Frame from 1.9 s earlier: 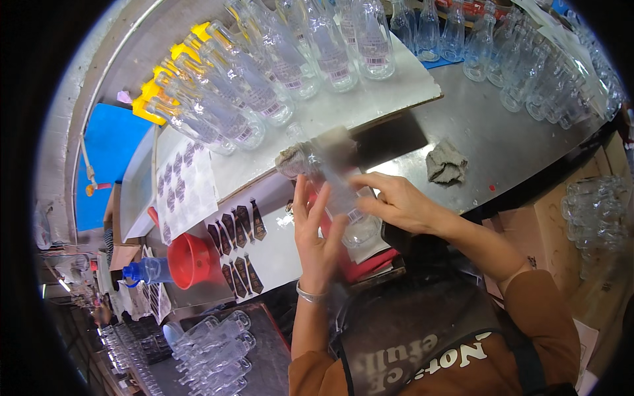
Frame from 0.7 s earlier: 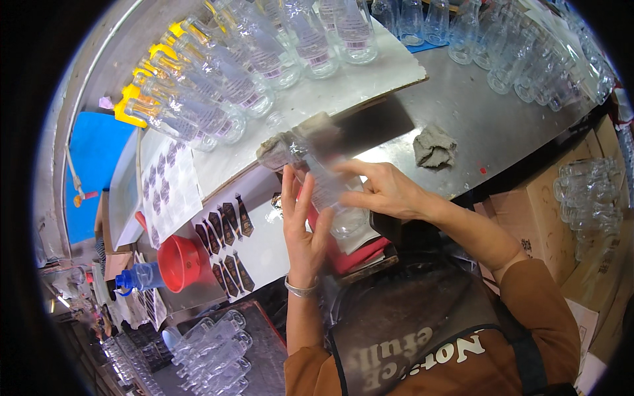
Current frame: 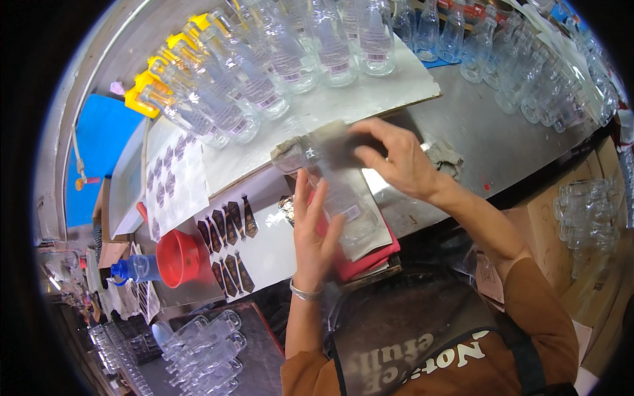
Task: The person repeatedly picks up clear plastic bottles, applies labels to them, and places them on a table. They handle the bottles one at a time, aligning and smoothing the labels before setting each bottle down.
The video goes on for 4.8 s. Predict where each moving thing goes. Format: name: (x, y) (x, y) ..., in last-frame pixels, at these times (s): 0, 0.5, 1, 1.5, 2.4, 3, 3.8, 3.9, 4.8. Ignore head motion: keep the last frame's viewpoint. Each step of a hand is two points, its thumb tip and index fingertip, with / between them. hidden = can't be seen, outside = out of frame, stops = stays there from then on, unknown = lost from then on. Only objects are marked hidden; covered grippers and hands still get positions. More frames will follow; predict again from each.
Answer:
clear bottle: (337, 194) (344, 203) (335, 194) (328, 200) (391, 49) (411, 47) stops
clear bottle: hidden hidden hidden hidden hidden (403, 35) (342, 191) (337, 205) (343, 201)
black squeegee card: (359, 150) (363, 182) (366, 215) (370, 249) (440, 64) (422, 113) (394, 180) (393, 224) hidden
dark necktie-shaped label: (287, 208) (287, 208) (287, 208) (287, 208) (287, 208) (287, 208) (287, 208) (287, 208) (291, 227)
purple barcode label: (346, 203) (351, 199) (340, 208) (329, 217) hidden hidden hidden hidden hidden
left hand: (341, 215)/(324, 179) (369, 236)/(300, 204) (362, 243)/(292, 208) (353, 255)/(300, 212) (351, 228)/(331, 187) (348, 209)/(338, 178) (347, 213)/(319, 180) (332, 213)/(306, 185) (291, 235)/(277, 217)
right hand: (361, 151)/(354, 131) (322, 178)/(309, 168) (348, 211)/(349, 203) (379, 248)/(371, 238) (395, 10)/(416, 17) (389, 14)/(390, 8) (350, 119)/(339, 125) (353, 187)/(345, 173) (378, 237)/(370, 202)

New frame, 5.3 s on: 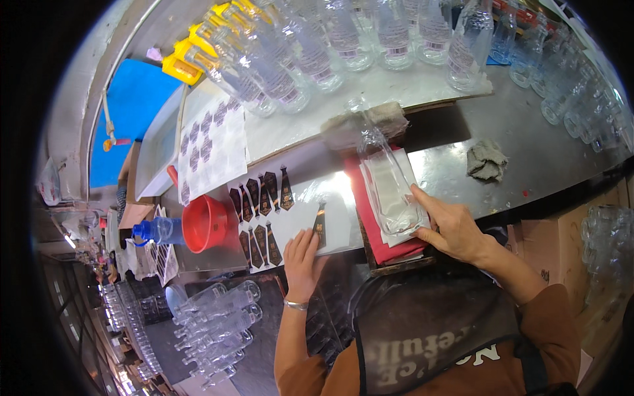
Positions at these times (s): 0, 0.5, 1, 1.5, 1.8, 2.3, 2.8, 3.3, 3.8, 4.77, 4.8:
black squeegee card: hidden hidden hidden (426, 196) (421, 198) (415, 199) (414, 199) (445, 242) (436, 242) stops
dark necktie-shaped label: (320, 226) (317, 233) (357, 203) (386, 192) (402, 200) (396, 201) (396, 201) (390, 193) stops
left hand: (324, 255)/(316, 235) (317, 259)/(317, 252) (372, 191)/(371, 185) (373, 182)/(354, 154) (392, 192)/(359, 154) (387, 189)/(355, 155) (390, 191)/(357, 156) (394, 218)/(365, 171) (383, 204)/(366, 172) stops
right hand: (420, 233)/(416, 186) (417, 234)/(413, 188) (418, 235)/(413, 189) (388, 145)/(385, 145) (376, 154)/(386, 156) (373, 158)/(386, 155) (372, 152)/(387, 159) (406, 204)/(404, 168) (404, 199)/(403, 176) stops

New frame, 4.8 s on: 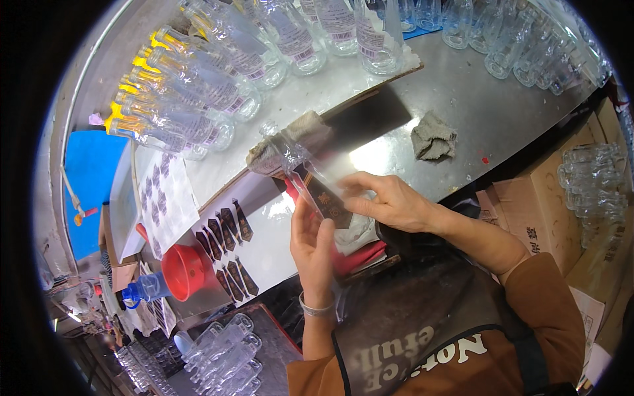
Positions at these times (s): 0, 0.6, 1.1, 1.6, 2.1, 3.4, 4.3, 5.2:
black squeegee card: (393, 238) (395, 241) (395, 240) (384, 150) (298, 141) (354, 148) hidden hidden
left hand: (329, 221)/(304, 192) (322, 196)/(295, 166) (324, 196)/(295, 167) (324, 199)/(279, 169) (329, 200)/(268, 172) (280, 163)/(309, 176) (267, 207)/(285, 190) (360, 243)/(297, 209)
right hand: (348, 205)/(341, 186) (347, 211)/(343, 184) (346, 212)/(342, 185) (389, 111)/(373, 125) (297, 139)/(279, 127) (354, 141)/(342, 125) (347, 240)/(345, 235) (332, 189)/(317, 182)

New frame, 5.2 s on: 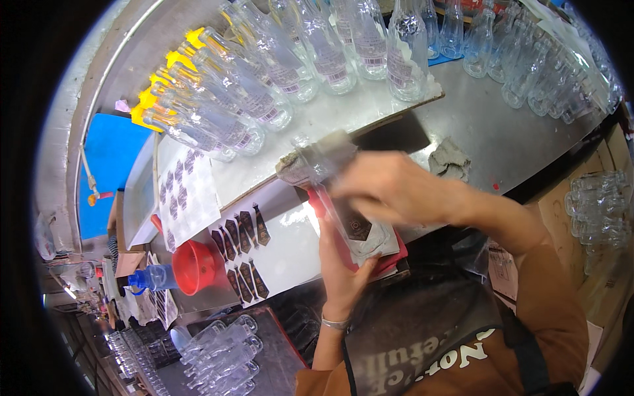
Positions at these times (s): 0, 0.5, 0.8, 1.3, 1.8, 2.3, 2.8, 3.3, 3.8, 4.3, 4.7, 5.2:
clear bottle: (345, 208) (341, 209) (345, 208) (346, 205) (344, 206) (349, 208) (349, 209) (345, 206) (348, 200) (357, 195) (353, 200) (342, 199)
black squeegee card: hidden hidden hidden (393, 271) (395, 219) (325, 151) (297, 156) (402, 214) hidden hidden hidden hidden
dark necktie-shaped label: (356, 223) (348, 211) (351, 213) (354, 217) (353, 219) (354, 218) (353, 216) (353, 214) hidden hidden hidden hidden
purple barcode label: hidden hidden hidden hidden hidden hidden (173, 207) (173, 207) (173, 207) (183, 203) (193, 220) (243, 218)
left hand: (374, 256)/(318, 219) (380, 251)/(305, 224) (377, 251)/(305, 224) (331, 241)/(302, 203) (314, 170)/(337, 174) (303, 181)/(331, 182) (302, 198)/(316, 186) (380, 250)/(323, 218) (378, 248)/(331, 215) (218, 208)/(197, 206) (206, 230)/(200, 220) (353, 245)/(343, 212)
right hand: (357, 202)/(343, 194) (366, 269)/(363, 263) (348, 224)/(344, 217) (398, 268)/(385, 260) (405, 218)/(394, 206) (323, 145)/(309, 134) (308, 157)/(302, 152) (399, 195)/(389, 196) (384, 237)/(379, 207) (400, 218)/(396, 197) (394, 245)/(383, 201) (381, 241)/(371, 201)

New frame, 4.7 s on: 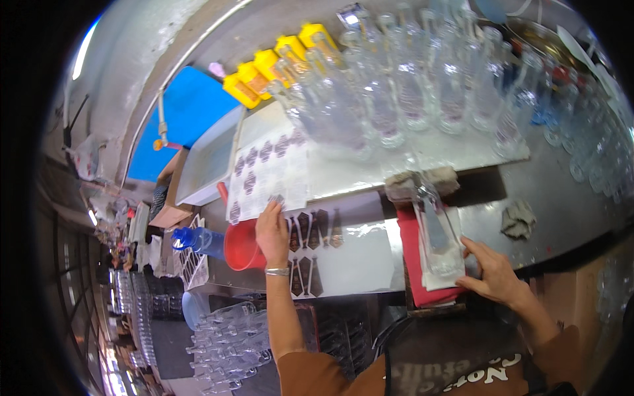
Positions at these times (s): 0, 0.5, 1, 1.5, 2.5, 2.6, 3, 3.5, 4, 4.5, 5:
clear bottle: (437, 230) (428, 226) (428, 231) (432, 227) (433, 230) (432, 231) (430, 227) (432, 226) (429, 232) (425, 231) (422, 228)
black squeegee card: hidden hidden hidden hidden (484, 223) (469, 223) (433, 199) (440, 197) (446, 195) (442, 304) (478, 236)
purple barcode label: (276, 201) (342, 216) (452, 239) (457, 239) (456, 238) (455, 239) (444, 236) (442, 232) (445, 238) (441, 241) hidden
left hand: (280, 215)/(278, 204) (429, 269)/(434, 237) (428, 245)/(428, 212) (425, 243)/(422, 213) (432, 243)/(427, 215) (431, 244)/(422, 213) (437, 274)/(401, 229) (439, 272)/(387, 236) (441, 271)/(406, 225) (442, 277)/(399, 227) (433, 269)/(413, 234)
right hand: (461, 279)/(464, 237) (450, 272)/(454, 235) (453, 272)/(453, 237) (443, 236)/(442, 219) (493, 188)/(476, 203) (472, 210)/(466, 208) (437, 202)/(434, 188) (427, 255)/(429, 248) (460, 219)/(460, 207) (453, 303)/(452, 293) (485, 233)/(474, 219)

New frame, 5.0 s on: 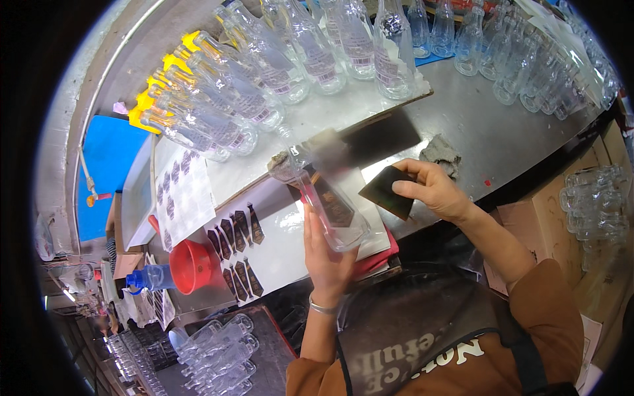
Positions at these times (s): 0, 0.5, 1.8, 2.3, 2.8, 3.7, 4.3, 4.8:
clear bottle: (325, 200) (328, 199) (515, 87) (437, 53) (423, 50) (423, 50) (423, 50) hidden
clear bottle: (419, 30) (419, 30) hidden hidden (421, 25) (337, 203) (337, 206) (341, 201)
black squeegee card: (388, 192) (370, 258) (506, 98) (433, 60) (428, 114) (397, 255) hidden hidden
dark necktie-shaped label: (334, 204) (335, 208) (495, 107) (429, 68) (425, 66) (425, 66) (425, 66) hidden
left hand: (354, 238)/(313, 210) (358, 241)/(319, 210) (377, 223)/(344, 181) (366, 212)/(340, 174) (361, 217)/(342, 187) (332, 210)/(298, 187) (328, 215)/(310, 188) (335, 208)/(312, 185)
right hand: (394, 187)/(380, 175) (385, 251)/(376, 246) (478, 42)/(476, 34) (399, 29)/(407, 25) (422, 3)/outside (360, 223)/(354, 194) (366, 238)/(359, 203) (365, 245)/(365, 203)

